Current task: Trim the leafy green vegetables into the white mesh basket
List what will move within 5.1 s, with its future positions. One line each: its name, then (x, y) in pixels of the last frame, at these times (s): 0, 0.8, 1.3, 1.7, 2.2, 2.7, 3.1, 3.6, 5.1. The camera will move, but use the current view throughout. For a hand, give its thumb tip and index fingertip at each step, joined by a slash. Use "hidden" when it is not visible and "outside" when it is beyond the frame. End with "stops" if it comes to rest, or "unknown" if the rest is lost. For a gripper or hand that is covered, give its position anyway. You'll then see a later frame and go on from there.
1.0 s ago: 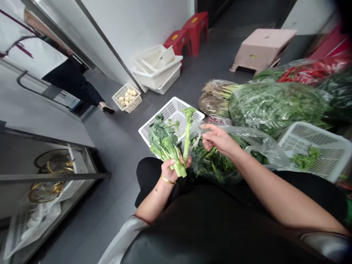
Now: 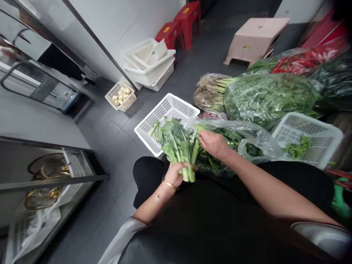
bunch of leafy green stalks: (179, 148) (171, 130) (164, 147) (162, 144) (168, 144) (154, 149) (159, 143) (165, 144) (159, 146)
left hand: (188, 164)/(190, 164) (184, 145)/(184, 142) (176, 160)/(180, 154) (179, 159)/(177, 153) (181, 158)/(177, 157) (166, 163)/(170, 153) (173, 158)/(174, 156) (178, 161)/(178, 151) (172, 161)/(174, 152)

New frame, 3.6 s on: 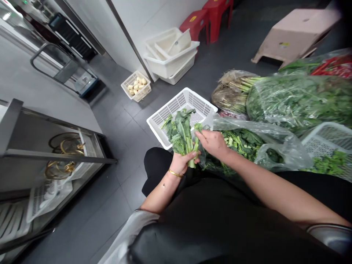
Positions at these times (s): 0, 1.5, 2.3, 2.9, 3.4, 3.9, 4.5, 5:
bunch of leafy green stalks: (183, 135) (177, 135) (179, 132) (194, 140) (181, 132) (180, 135) (170, 133) (176, 136)
left hand: (196, 153)/(194, 143) (191, 151)/(191, 144) (193, 146)/(189, 144) (196, 150)/(192, 145) (196, 152)/(191, 144) (185, 149)/(191, 153) (184, 146)/(180, 143) (187, 150)/(182, 146)
right hand: (196, 134)/(202, 141) (195, 140)/(199, 147) (195, 136)/(196, 143) (197, 134)/(198, 141) (196, 135)/(197, 140) (195, 140)/(193, 144) (191, 144)/(190, 146) (192, 143)/(192, 145)

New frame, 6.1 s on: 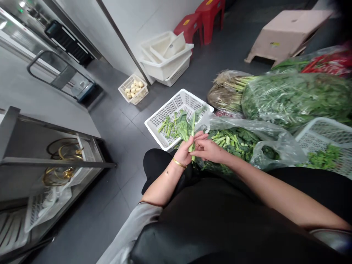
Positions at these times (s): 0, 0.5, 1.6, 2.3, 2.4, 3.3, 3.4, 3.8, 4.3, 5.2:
bunch of leafy green stalks: (185, 131) (187, 145) (168, 139) (168, 143) (163, 138) (172, 142) (159, 140) (174, 145) (152, 107) (186, 137)
left hand: (193, 135)/(202, 133) (185, 162)/(186, 167) (172, 146)/(174, 151) (175, 145)/(179, 156) (171, 143)/(174, 152) (180, 150)/(178, 152) (174, 146)/(175, 152) (184, 151)/(182, 153) (165, 120)/(160, 121) (179, 140)/(188, 153)
right hand: (191, 153)/(200, 153) (207, 161)/(213, 159) (189, 161)/(183, 149) (181, 166)/(183, 167) (182, 178)/(185, 178) (179, 153)/(186, 158) (179, 170)/(186, 173) (184, 150)/(191, 156) (196, 170)/(197, 165) (185, 145)/(193, 146)

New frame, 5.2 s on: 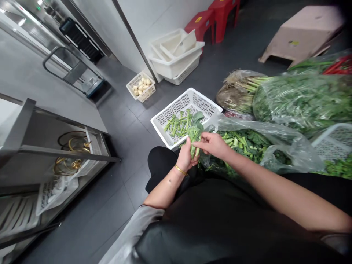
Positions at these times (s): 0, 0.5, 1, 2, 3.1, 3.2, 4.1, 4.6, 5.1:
bunch of leafy green stalks: (195, 135) (181, 132) (184, 138) (191, 137) (199, 136) (184, 135) (186, 135) (175, 125) hidden
left hand: (187, 138)/(195, 152) (181, 136)/(183, 144) (182, 134)/(185, 142) (185, 137)/(189, 144) (193, 142)/(193, 147) (184, 138)/(188, 145) (185, 136)/(190, 141) (177, 126)/(178, 129) unknown
right hand: (193, 144)/(201, 145) (192, 151)/(197, 150) (191, 159)/(188, 157) (191, 169)/(195, 170) (196, 147)/(200, 153) (193, 164)/(194, 160) (202, 154)/(205, 161) (222, 149)/(230, 156) (224, 155)/(219, 145)

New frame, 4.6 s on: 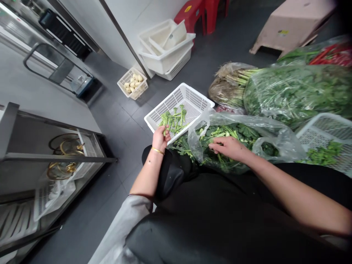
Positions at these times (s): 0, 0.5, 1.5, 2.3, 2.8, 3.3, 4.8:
thick leafy green stalk: hidden hidden (203, 130) (170, 140) (186, 138) (187, 146) (165, 120)
right hand: (211, 145)/(219, 152) (216, 149)/(211, 141) (202, 136)/(208, 141) (183, 154)/(189, 159) (188, 139)/(192, 148) (188, 146)/(191, 148) (210, 145)/(214, 149)

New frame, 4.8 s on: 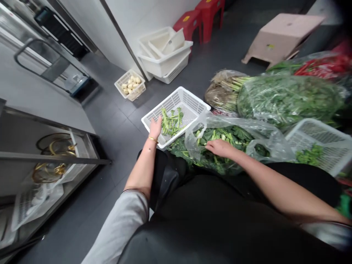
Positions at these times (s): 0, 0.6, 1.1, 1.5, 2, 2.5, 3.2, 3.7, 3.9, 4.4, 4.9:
handful of leafy green stalks: hidden hidden (206, 137) (206, 118) (188, 139) (178, 140) (182, 142) (190, 143) (191, 143) (188, 137) (180, 137)
left hand: (162, 116)/(161, 118) (199, 153)/(199, 151) (200, 141)/(216, 148) (180, 140)/(180, 139) (187, 141)/(185, 140) (182, 137)/(181, 140) (182, 141)/(184, 150) (193, 149)/(187, 144) (189, 147)/(196, 147) (184, 142)/(191, 145) (185, 144)/(185, 145)
right hand: (208, 147)/(212, 151) (223, 144)/(220, 144) (203, 137)/(206, 138) (200, 130)/(206, 134) (189, 143)/(197, 150) (187, 143)/(194, 153) (191, 158)/(193, 155) (189, 143)/(198, 152) (192, 133)/(196, 143) (193, 144)/(195, 149) (188, 151)/(196, 158)

